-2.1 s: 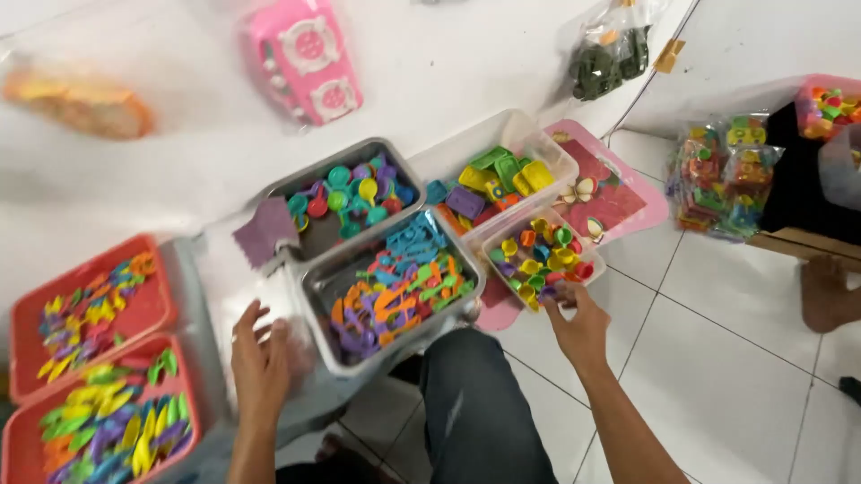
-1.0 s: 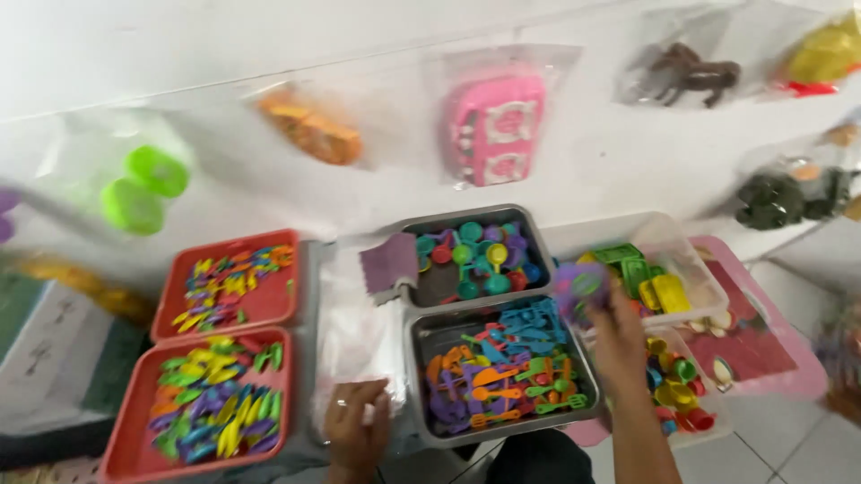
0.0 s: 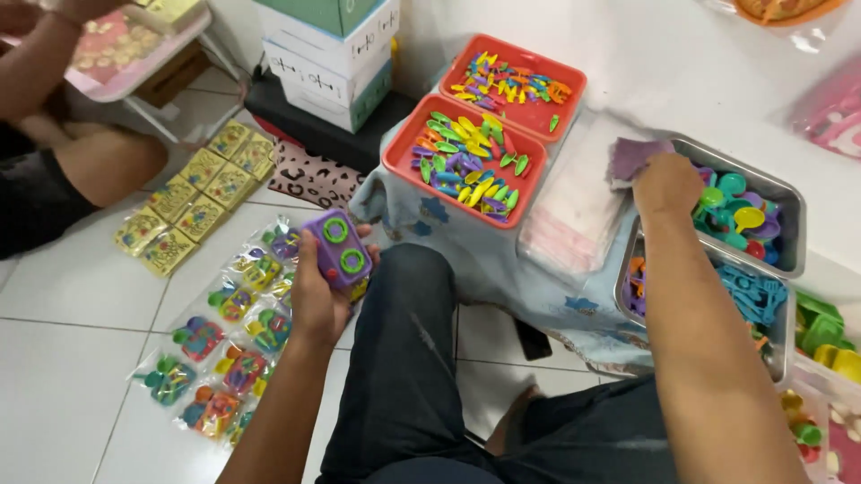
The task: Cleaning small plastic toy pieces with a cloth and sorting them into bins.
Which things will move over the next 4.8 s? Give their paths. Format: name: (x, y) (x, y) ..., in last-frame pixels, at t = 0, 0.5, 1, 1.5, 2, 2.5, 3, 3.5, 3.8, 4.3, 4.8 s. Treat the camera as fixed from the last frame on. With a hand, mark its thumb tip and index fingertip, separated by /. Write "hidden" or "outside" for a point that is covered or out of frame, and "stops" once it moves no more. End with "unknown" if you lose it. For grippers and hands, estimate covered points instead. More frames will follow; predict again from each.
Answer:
purple toy stove with green burners: (339, 247) (562, 183) (608, 171) (602, 162) (595, 174) (576, 170) (586, 163) (593, 175) (588, 172) (587, 181) (576, 160)
purple and white cloth: (636, 160) (735, 159) (728, 176) (589, 170) (588, 193) (569, 195) (570, 208) (606, 189) (598, 190) (601, 195) (574, 198)
left hand: (300, 233)/(337, 217) (552, 139)/(581, 135) (602, 134)/(628, 129) (555, 214)/(568, 187) (581, 162)/(613, 168) (571, 154)/(603, 144) (575, 134)/(609, 130) (594, 154)/(625, 150) (583, 147)/(616, 142) (595, 191)/(618, 181) (564, 138)/(593, 133)
right hand: (651, 170)/(651, 173) (796, 152)/(782, 161) (756, 184)/(764, 176) (585, 215)/(612, 144) (569, 234)/(590, 177) (578, 234)/(579, 209) (580, 235)/(589, 184) (614, 218)/(637, 159) (598, 222)/(614, 171) (591, 223)/(609, 172) (577, 219)/(583, 181)

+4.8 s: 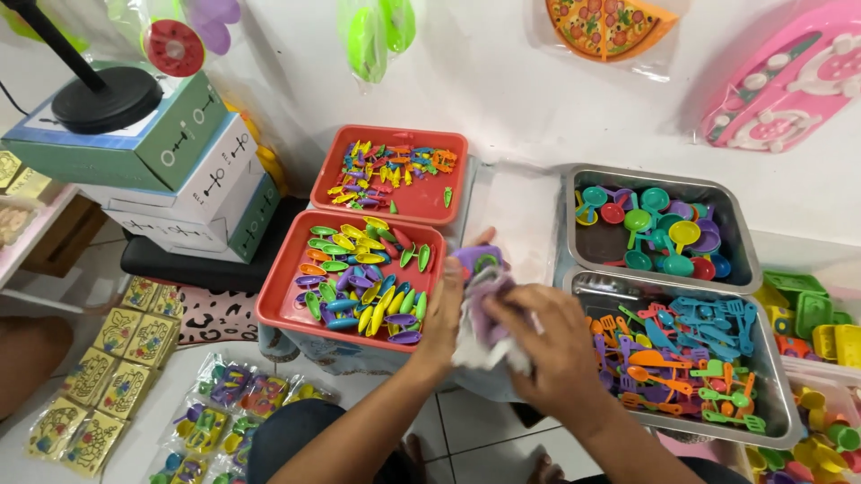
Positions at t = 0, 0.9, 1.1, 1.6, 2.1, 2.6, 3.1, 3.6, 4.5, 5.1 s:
purple toy stove with green burners: (478, 269) (473, 269) (496, 275) (480, 278) (501, 316) (480, 299) (442, 276) (468, 285) (483, 277) (506, 317)
purple and white cloth: (486, 320) (478, 335) (489, 323) (471, 346) (535, 292) (505, 303) (448, 372) (586, 277) (494, 316) (528, 303)
left hand: (451, 262)/(489, 232) (439, 263)/(484, 234) (463, 286)/(526, 260) (440, 273)/(497, 248) (507, 300)/(527, 296) (477, 269)/(486, 255) (409, 241)/(439, 236) (453, 257)/(474, 224) (473, 269)/(498, 235) (499, 286)/(527, 253)
right hand: (493, 350)/(488, 301) (484, 366)/(480, 319) (489, 353)/(495, 318) (483, 386)/(487, 362) (534, 325)/(540, 281) (506, 355)/(503, 292) (476, 410)/(449, 351) (587, 297)/(595, 278) (512, 361)/(494, 319) (535, 344)/(525, 307)

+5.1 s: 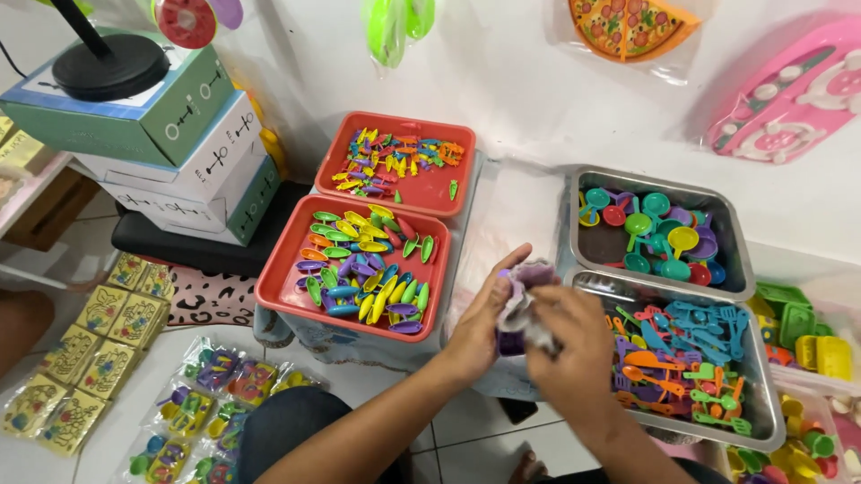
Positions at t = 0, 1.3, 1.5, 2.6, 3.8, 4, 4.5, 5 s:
purple toy stove with green burners: (507, 312) (499, 281) (494, 292) (502, 306) (501, 294) (498, 267) (505, 229) (520, 224)
purple and white cloth: (529, 298) (502, 328) (517, 328) (558, 278) (606, 263) (687, 233) (603, 256) (534, 302)
left hand: (501, 280)/(529, 249) (481, 269)/(510, 240) (475, 259)/(506, 234) (487, 268)/(519, 246) (509, 272)/(529, 243) (532, 289)/(518, 229) (533, 247)/(526, 215) (504, 300)/(501, 274)
right hand: (535, 340)/(526, 302) (504, 360)/(497, 326) (520, 341)/(504, 320) (570, 335)/(557, 287) (620, 274)/(621, 265) (703, 229)/(718, 229) (611, 251)/(613, 243) (601, 304)/(608, 273)

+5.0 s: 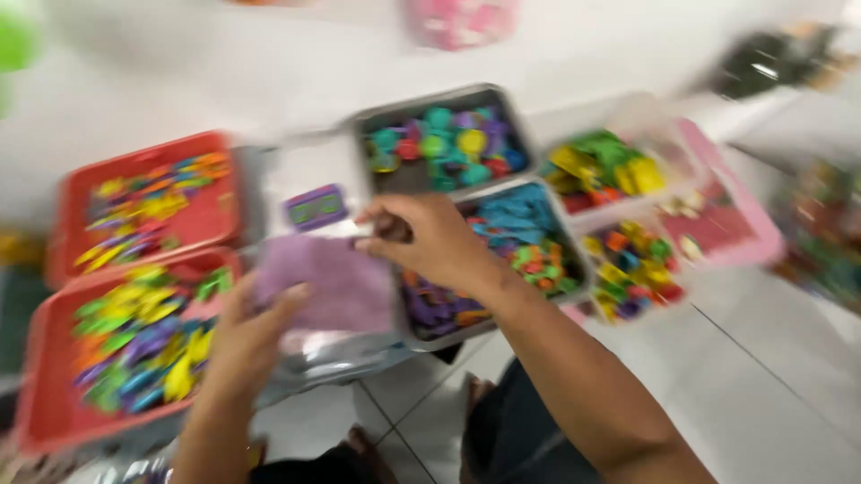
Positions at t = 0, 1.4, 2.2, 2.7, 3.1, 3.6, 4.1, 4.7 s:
purple and white cloth: (326, 282) (257, 259) (292, 293) (312, 296) (316, 270) (342, 268) (340, 271) (327, 283)
small blue toy pot: hidden (525, 198) (306, 268) (335, 268) (351, 252) (323, 289) hidden hidden
left hand: (309, 293)/(297, 269) (251, 283)/(270, 277) (298, 300)/(302, 267) (324, 305)/(334, 288) (323, 310)/(331, 307) (345, 304)/(360, 301) (321, 291)/(321, 270) (340, 300)/(322, 293)
right hand: (368, 255)/(361, 224) (547, 182)/(529, 161) (320, 296)/(303, 248) (349, 298)/(333, 252) (363, 274)/(346, 229) (336, 326)/(318, 271) (378, 281)/(341, 242) (354, 311)/(331, 295)

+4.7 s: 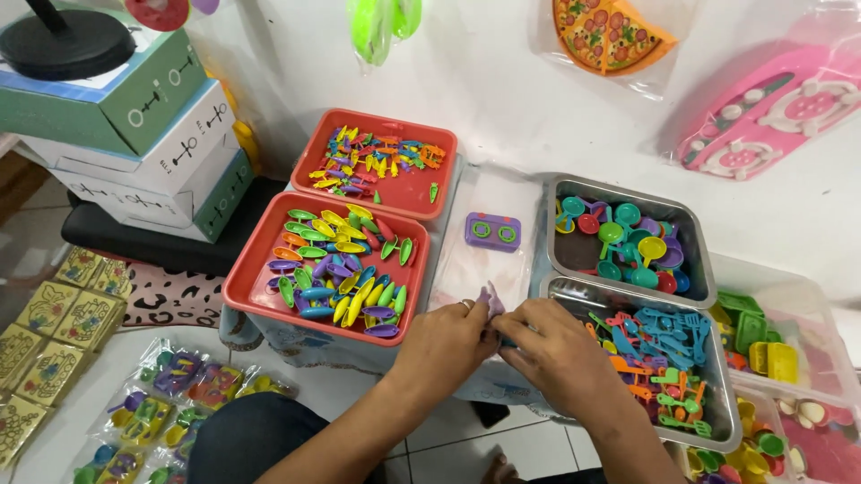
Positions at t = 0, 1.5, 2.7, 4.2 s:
purple and white cloth: (491, 312) (474, 264) (510, 278) (520, 322)
teal toy frying pan: (643, 277) (643, 277) (556, 287) hidden
left hand: (491, 332)/(479, 316) (467, 268)/(471, 279) (507, 264)/(499, 287) (489, 323)/(504, 295)
right hand: (503, 351)/(495, 326) (722, 261)/(713, 256) (577, 282)/(592, 274) (524, 344)/(523, 334)

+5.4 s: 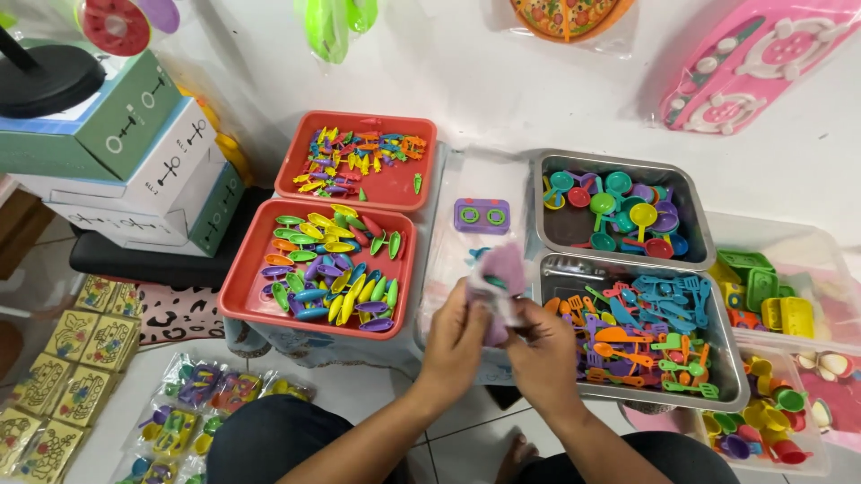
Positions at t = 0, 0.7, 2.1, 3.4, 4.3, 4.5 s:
purple and white cloth: (498, 289) (476, 277) (424, 229) (489, 302) (495, 317) (489, 325)
teal toy frying pan: (495, 282) hidden hidden (458, 235) stops
purple toy utensil: hidden hidden (584, 297) (503, 275) hidden hidden
left hand: (484, 308)/(498, 294) (468, 283)/(466, 266) (399, 228)/(432, 225) (495, 296)/(499, 291) (484, 298)/(475, 315) (484, 308)/(482, 303)
right hand: (496, 334)/(487, 314) (518, 297)/(519, 303) (593, 307)/(596, 296) (522, 278)/(513, 242) (512, 296)/(513, 276) (511, 293)/(506, 279)

